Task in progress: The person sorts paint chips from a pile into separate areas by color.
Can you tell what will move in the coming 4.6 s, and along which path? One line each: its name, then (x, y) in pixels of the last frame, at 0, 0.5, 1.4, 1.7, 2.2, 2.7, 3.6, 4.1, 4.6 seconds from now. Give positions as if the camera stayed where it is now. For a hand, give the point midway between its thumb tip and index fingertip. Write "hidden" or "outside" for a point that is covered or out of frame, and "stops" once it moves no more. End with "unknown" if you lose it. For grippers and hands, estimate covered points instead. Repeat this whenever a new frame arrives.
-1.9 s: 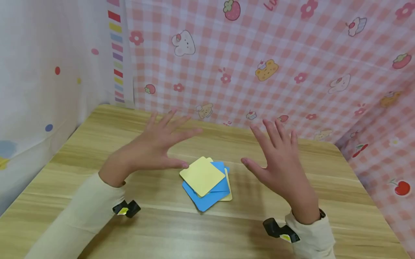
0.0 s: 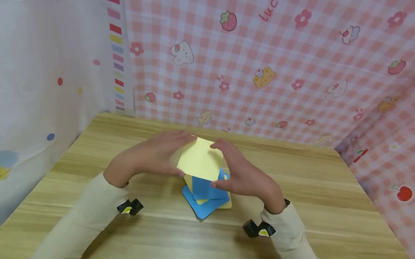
yellow paint chip: (200, 159) (145, 158) (140, 187) (123, 197) stops
blue paint chip: (209, 189) (209, 189) (209, 189) (209, 189) (209, 189) (209, 189) (208, 185) (216, 164) (276, 172)
left hand: (189, 154) (138, 154) (141, 177) (151, 159) (166, 143) (203, 152) (203, 178) (213, 155) (264, 165)
right hand: (210, 163) (158, 160) (155, 183) (172, 158) (212, 142) (229, 156) (212, 180) (228, 158) (281, 171)

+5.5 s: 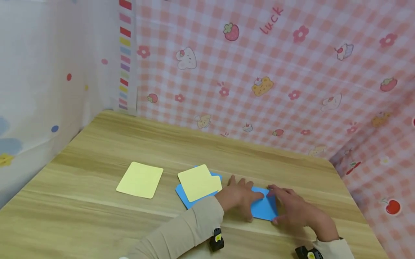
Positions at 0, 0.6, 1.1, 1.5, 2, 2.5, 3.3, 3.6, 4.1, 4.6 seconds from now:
blue paint chip: (265, 204) (254, 205) stops
yellow paint chip: (198, 182) (198, 182) (198, 182) (198, 182) (199, 184) (200, 185) (200, 182) (198, 171) (160, 156) (133, 162)
left hand: (256, 205) (256, 153) (215, 146) (195, 160) (196, 184) (197, 186) (198, 178) (197, 167) (168, 152) (145, 156)
right hand: (264, 204) (274, 169) (228, 156) (215, 156) (205, 176) (204, 181) (206, 178) (206, 168) (176, 150) (153, 158)

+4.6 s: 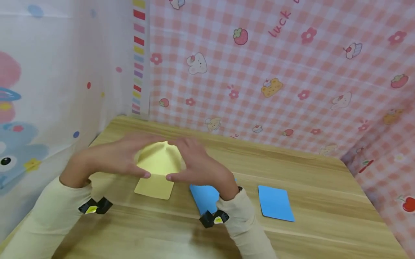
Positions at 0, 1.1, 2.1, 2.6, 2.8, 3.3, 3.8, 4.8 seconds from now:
yellow paint chip: (160, 160) (162, 184) stops
blue paint chip: (206, 197) (206, 197) (206, 197) (218, 197) (218, 198) (217, 186) (223, 171) (293, 182)
left hand: (161, 158) (165, 154) (217, 154) (210, 192) (208, 196) (209, 184) (216, 171) (280, 177)
right hand: (169, 159) (174, 154) (237, 164) (219, 188) (218, 189) (218, 184) (227, 172) (292, 177)

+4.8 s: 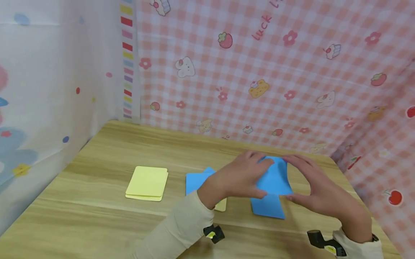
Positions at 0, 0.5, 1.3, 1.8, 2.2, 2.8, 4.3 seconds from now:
blue paint chip: (274, 177) (277, 189) (267, 200) (261, 202) stops
blue paint chip: (195, 183) (195, 183) (195, 183) (195, 183) (195, 183) (195, 183) (208, 160)
left hand: (266, 175) (269, 186) (266, 189) (271, 167) (227, 150) (194, 150) (201, 160)
right hand: (278, 174) (276, 186) (267, 189) (295, 175) (265, 164) (234, 159) (221, 163)

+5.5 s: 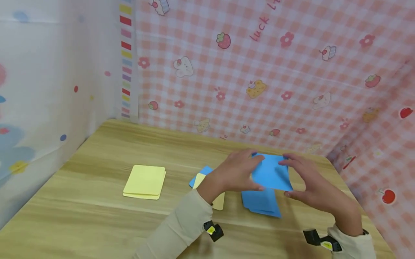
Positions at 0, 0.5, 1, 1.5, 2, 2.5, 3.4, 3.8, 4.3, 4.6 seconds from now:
blue paint chip: (272, 172) (259, 191) (259, 193) (253, 183) stops
yellow paint chip: (214, 199) (214, 199) (214, 199) (214, 199) (214, 199) (214, 199) (208, 188) (207, 186) (209, 190) (208, 191)
left hand: (260, 172) (248, 187) (249, 185) (258, 162) (225, 152) (205, 155) (201, 185) (202, 180) (209, 184) (207, 186)
right hand: (275, 178) (260, 196) (261, 192) (288, 166) (255, 161) (234, 160) (213, 192) (211, 190) (212, 191) (209, 194)

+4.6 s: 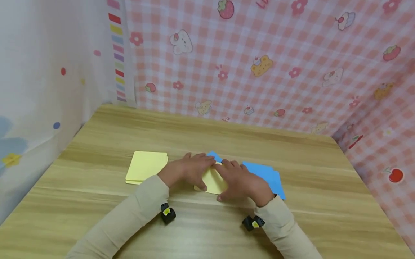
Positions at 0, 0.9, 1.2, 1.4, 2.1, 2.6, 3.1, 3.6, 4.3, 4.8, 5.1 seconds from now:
yellow paint chip: (213, 181) (212, 164) (183, 165) (160, 163) (137, 176) stops
yellow paint chip: hidden (212, 185) (212, 185) (212, 185) (212, 185) (212, 185) (212, 185) (212, 185) (211, 185) (191, 170) (183, 167)
left hand: (211, 173) (204, 159) (178, 160) (159, 156) (144, 168) (154, 158) (202, 163) (212, 169) (207, 172) (196, 157) (198, 149)
right hand: (213, 180) (209, 162) (183, 161) (163, 158) (147, 169) (155, 161) (201, 163) (213, 170) (210, 177) (196, 161) (197, 154)

